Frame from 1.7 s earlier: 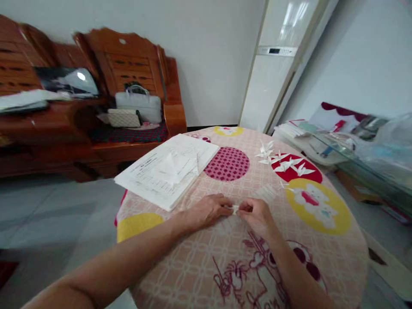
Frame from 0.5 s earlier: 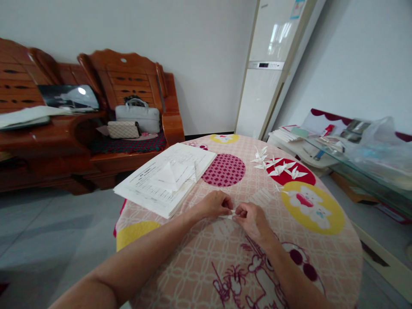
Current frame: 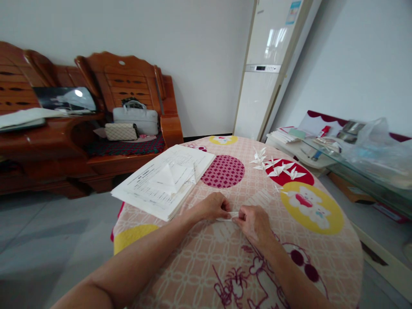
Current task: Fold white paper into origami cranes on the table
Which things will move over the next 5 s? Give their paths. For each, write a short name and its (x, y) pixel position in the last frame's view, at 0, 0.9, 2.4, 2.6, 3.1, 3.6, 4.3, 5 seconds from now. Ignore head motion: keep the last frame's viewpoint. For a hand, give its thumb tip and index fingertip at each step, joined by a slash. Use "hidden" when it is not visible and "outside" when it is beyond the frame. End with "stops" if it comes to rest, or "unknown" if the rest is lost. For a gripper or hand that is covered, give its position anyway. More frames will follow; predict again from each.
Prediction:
white folded paper crane: (234, 215) (244, 196) (243, 199) (243, 199) (243, 199) (244, 197) (242, 197) (240, 198)
left hand: (227, 217)/(226, 218) (238, 203)/(235, 201) (238, 207)/(237, 208) (241, 209)/(237, 209) (235, 207)/(239, 208) (238, 206)/(238, 208) (238, 203)/(237, 203) (241, 204)/(237, 206)
right hand: (235, 219)/(240, 221) (242, 204)/(242, 214) (239, 209)/(240, 216) (241, 208)/(240, 216) (241, 209)/(243, 217) (246, 207)/(245, 212) (244, 205)/(244, 211) (242, 206)/(240, 209)

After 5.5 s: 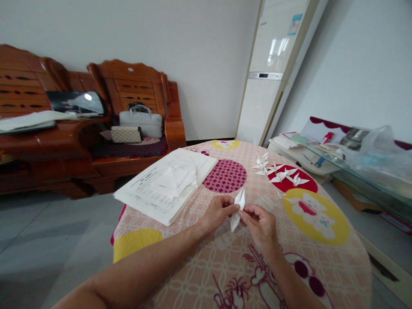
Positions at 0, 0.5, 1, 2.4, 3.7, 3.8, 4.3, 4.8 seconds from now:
white folded paper crane: (238, 209) (239, 212) (238, 214) (238, 225) (237, 216) (236, 216) (232, 219) (232, 222)
left hand: (241, 206)/(235, 212) (245, 211)/(233, 215) (243, 210)/(236, 216) (244, 225)/(232, 225) (239, 211)/(231, 216) (239, 211)/(230, 215) (237, 217)/(229, 220) (231, 219)/(225, 219)
right hand: (240, 212)/(241, 215) (242, 214)/(244, 221) (241, 215)/(244, 224) (246, 209)/(246, 218) (234, 220)/(231, 227) (234, 222)/(231, 227) (241, 221)/(246, 231) (237, 223)/(231, 227)

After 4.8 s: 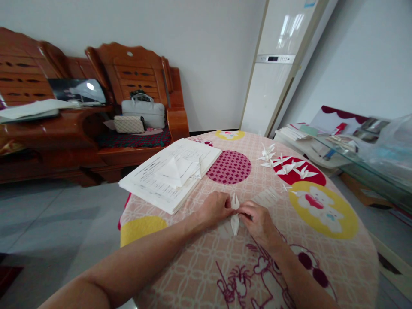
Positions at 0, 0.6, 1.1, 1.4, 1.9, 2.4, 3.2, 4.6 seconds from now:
left hand: (234, 210)/(228, 210) (230, 221)/(236, 221) (232, 220)/(233, 220) (232, 218)/(230, 220) (233, 214)/(232, 217) (232, 208)/(230, 212) (231, 207)/(229, 210) (230, 211)/(231, 212)
right hand: (241, 214)/(235, 217) (244, 221)/(235, 221) (243, 222)/(235, 221) (241, 220)/(235, 222) (241, 216)/(237, 222) (241, 211)/(243, 218) (239, 209)/(239, 213) (240, 212)/(241, 216)

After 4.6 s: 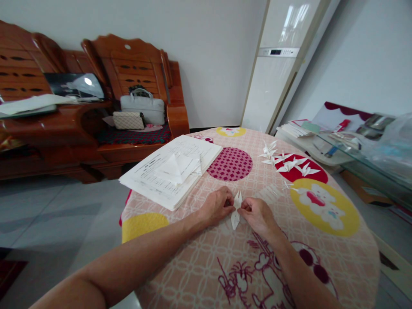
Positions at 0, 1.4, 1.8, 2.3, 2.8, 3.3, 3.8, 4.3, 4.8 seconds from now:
white folded paper crane: (236, 209) (236, 208) (237, 208) (237, 209) (239, 203) (242, 203) (240, 204) (249, 192) (237, 202)
left hand: (231, 208)/(232, 209) (232, 205)/(230, 206) (232, 206)/(232, 200) (234, 207)/(233, 206) (238, 201)/(232, 205) (243, 202)/(233, 206) (241, 201)/(233, 206) (243, 201)/(240, 200) (237, 204)/(235, 198)
right hand: (241, 209)/(242, 213) (240, 207)/(242, 212) (242, 209)/(243, 212) (242, 209)/(244, 212) (242, 204)/(243, 210) (243, 202)/(244, 210) (242, 205)/(242, 212) (255, 199)/(255, 208) (237, 213)/(235, 216)

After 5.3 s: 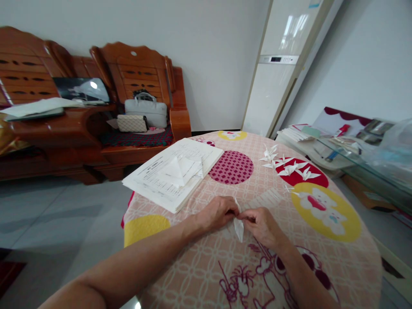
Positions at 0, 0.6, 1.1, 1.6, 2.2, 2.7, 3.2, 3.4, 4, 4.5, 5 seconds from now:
white folded paper crane: (238, 220) (239, 218) (240, 215) (238, 211) (236, 208) (236, 207) (236, 206) (236, 206) (236, 207) (237, 207) (241, 201)
left hand: (234, 215)/(239, 219) (234, 226)/(234, 225) (237, 225)/(233, 225) (235, 220)/(234, 223) (233, 214)/(231, 217) (232, 212)/(230, 217) (234, 213)/(230, 215) (234, 214)/(230, 215) (233, 214)/(230, 214) (234, 217)/(236, 204) (241, 212)/(239, 206)
right hand: (245, 220)/(235, 221) (249, 221)/(236, 220) (249, 224)/(236, 219) (243, 220)/(241, 228) (242, 215)/(244, 221) (241, 214)/(242, 218) (241, 214)/(242, 217) (241, 214)/(242, 217) (240, 214)/(243, 216) (240, 216)/(241, 214) (240, 212)/(243, 214)

